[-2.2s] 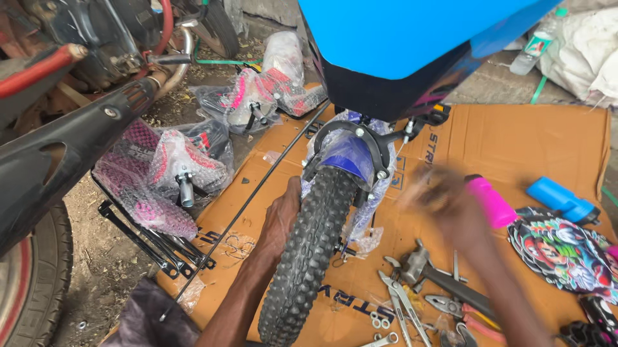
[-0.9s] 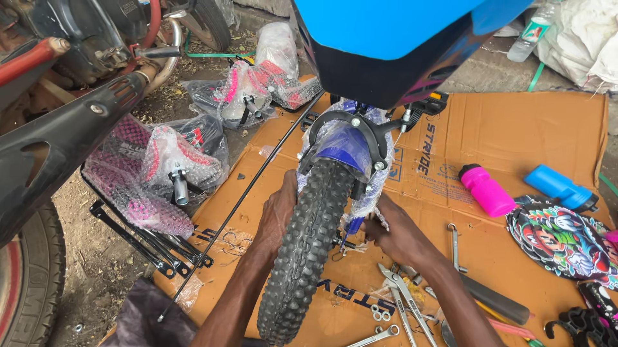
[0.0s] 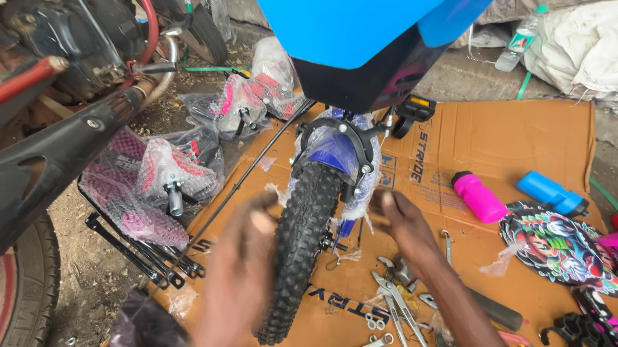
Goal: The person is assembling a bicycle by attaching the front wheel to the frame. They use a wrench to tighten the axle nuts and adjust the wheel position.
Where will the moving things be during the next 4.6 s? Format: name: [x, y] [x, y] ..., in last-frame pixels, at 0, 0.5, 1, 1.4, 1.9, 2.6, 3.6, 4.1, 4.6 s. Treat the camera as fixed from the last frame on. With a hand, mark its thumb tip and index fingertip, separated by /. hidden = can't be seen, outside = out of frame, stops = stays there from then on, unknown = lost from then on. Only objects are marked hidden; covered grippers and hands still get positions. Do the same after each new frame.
blue child's bicycle with front wheel: [326, 173] [316, 160] [319, 163] [319, 164] [312, 167] [315, 164] stops
silver slip-joint pliers: [396, 304] [396, 304] [396, 304] [396, 304] [396, 304] [404, 304] [533, 262] [460, 287] [399, 298]
left hand: [271, 220]/[271, 190] [287, 188]/[238, 149] [326, 248]/[303, 218] [322, 254]/[305, 220] [314, 251]/[302, 220] [319, 256]/[302, 222] [290, 239]/[283, 220] [401, 290]/[384, 252] [381, 280]/[371, 283]
right hand: [389, 199]/[377, 194] [376, 190]/[372, 194] [371, 196]/[368, 198] [346, 237]/[356, 218] [337, 232]/[351, 221] [407, 333]/[418, 309] [482, 268]/[487, 246] [489, 323]/[485, 298] [401, 340]/[391, 306]

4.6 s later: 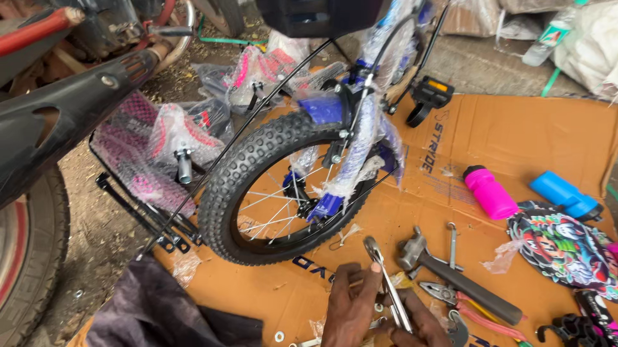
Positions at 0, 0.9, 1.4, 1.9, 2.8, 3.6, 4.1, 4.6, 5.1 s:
silver slip-joint pliers: [389, 287] [389, 258] [377, 258] [371, 253] [356, 261] [339, 266] [359, 277] [410, 269] [429, 275]
left hand: [373, 268]/[364, 271] [335, 239]/[334, 259] [327, 240]/[328, 243] [327, 239]/[330, 245] [356, 231]/[368, 248] [337, 242]/[351, 265] [323, 256]/[322, 263] [319, 239]/[298, 199] [325, 237]/[304, 192]
right hand: [388, 327]/[382, 294] [385, 292]/[384, 278] [378, 291]/[384, 274] [378, 275]/[376, 255] [369, 287]/[375, 259] [351, 283]/[344, 323] [373, 308]/[382, 287] [411, 269]/[412, 235] [335, 230]/[334, 221]

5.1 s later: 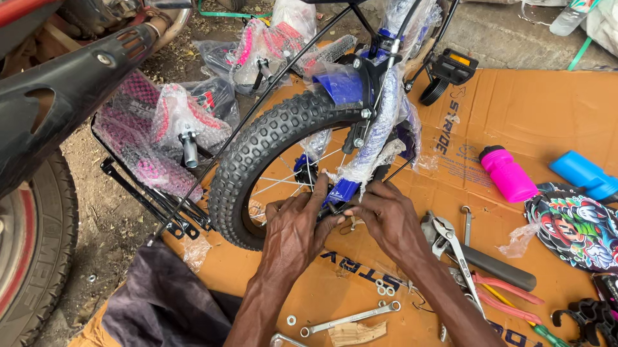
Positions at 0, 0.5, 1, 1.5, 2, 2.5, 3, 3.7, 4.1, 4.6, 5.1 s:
small silver axle nut: [390, 291] [390, 291] [389, 292] [388, 293] [369, 269] [333, 212] [327, 213] [324, 207] [328, 210] stops
left hand: [344, 221]/[321, 173] [318, 211]/[325, 181] stops
right hand: [354, 213]/[352, 204] [360, 199]/[372, 183] [386, 284]/[385, 270] [389, 292]/[384, 281] [366, 275]/[366, 266] [333, 218]/[340, 207] [333, 220]/[338, 207] [332, 212]/[338, 204] [343, 206]/[343, 212] [321, 223]/[330, 244] [324, 214]/[328, 226]

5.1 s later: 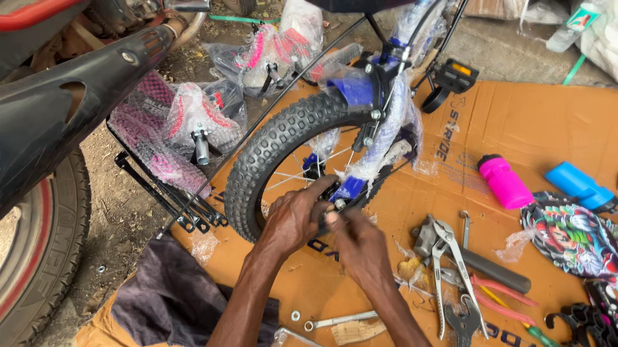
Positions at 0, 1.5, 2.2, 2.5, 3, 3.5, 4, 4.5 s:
blue child's bicycle with front wheel: [352, 127] [392, 140] [379, 143] [384, 150] stops
left hand: [328, 213]/[334, 181] [333, 223]/[324, 219] [315, 155]/[301, 155] [322, 148]/[323, 170] [324, 152]/[330, 173] [323, 150]/[329, 171] [325, 151]/[327, 180] [322, 150]/[328, 174]
right hand: [333, 219]/[336, 231] [374, 236]/[432, 191] [389, 234]/[427, 162] [409, 246]/[431, 175] [382, 200]/[375, 208] [380, 198]/[371, 205] [383, 202]/[376, 197] [380, 198]/[373, 198]

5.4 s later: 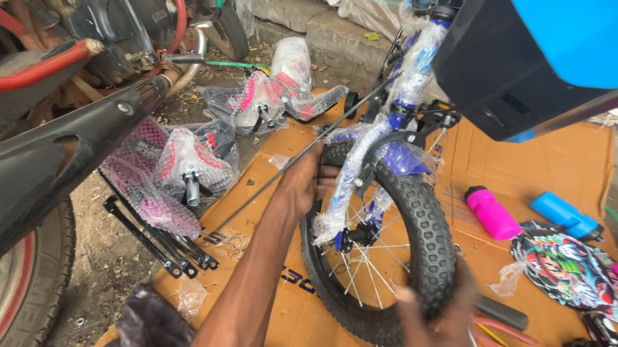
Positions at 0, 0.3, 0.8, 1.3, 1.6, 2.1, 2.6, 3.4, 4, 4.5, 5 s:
blue child's bicycle with front wheel: [384, 178] [367, 164] [364, 167] [365, 170] [371, 165] [373, 168] [370, 165] [375, 166] [372, 167] [370, 165] [377, 166]
silver slip-joint pliers: [450, 314] [450, 314] [450, 314] [450, 314] [450, 314] [450, 314] [453, 295] [434, 323] [345, 285] [341, 277] [357, 278]
left hand: [320, 144]/[338, 164] [295, 152]/[310, 179] [294, 160]/[312, 187] [299, 166]/[316, 193] [304, 163]/[323, 189] [308, 168]/[330, 192] [344, 237]/[343, 211] [340, 227]/[333, 222] [334, 227]/[330, 226] [328, 245]/[330, 224] [336, 238]/[319, 229]
right hand: [432, 280]/[460, 252] [416, 206]/[442, 191] [374, 255]/[359, 237] [521, 67]/[507, 62] [364, 240]/[356, 222] [449, 86]/[459, 83] [442, 325]/[471, 301] [423, 318]/[423, 295] [334, 292]/[336, 279] [309, 299]/[317, 300] [354, 321]/[360, 314]

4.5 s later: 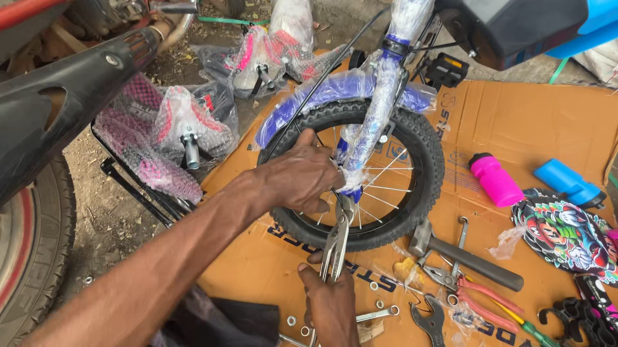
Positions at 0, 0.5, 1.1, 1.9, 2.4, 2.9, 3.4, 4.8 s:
blue child's bicycle with front wheel: [369, 130] [376, 132] [383, 131] [375, 136] [385, 139] [374, 130] [376, 134] [381, 134]
silver slip-joint pliers: [336, 246] [352, 246] [378, 282] [452, 290] stops
small silver axle nut: [380, 305] [380, 305] [380, 305] [380, 305] [380, 305] [380, 305] [380, 302] [358, 207]
left hand: [322, 214]/[325, 193] [331, 208]/[313, 199] [341, 203]/[331, 194] [332, 204]/[322, 197] [341, 194]/[352, 166] [333, 180]/[336, 167] [330, 184]/[327, 174] [329, 182]/[330, 173]
right hand: [303, 268]/[311, 269] [347, 289]/[354, 283] [368, 303]/[370, 281] [363, 215]/[370, 185] [364, 223]/[372, 199] [377, 229]/[387, 211] [378, 304]/[380, 294] [355, 221]/[357, 204]

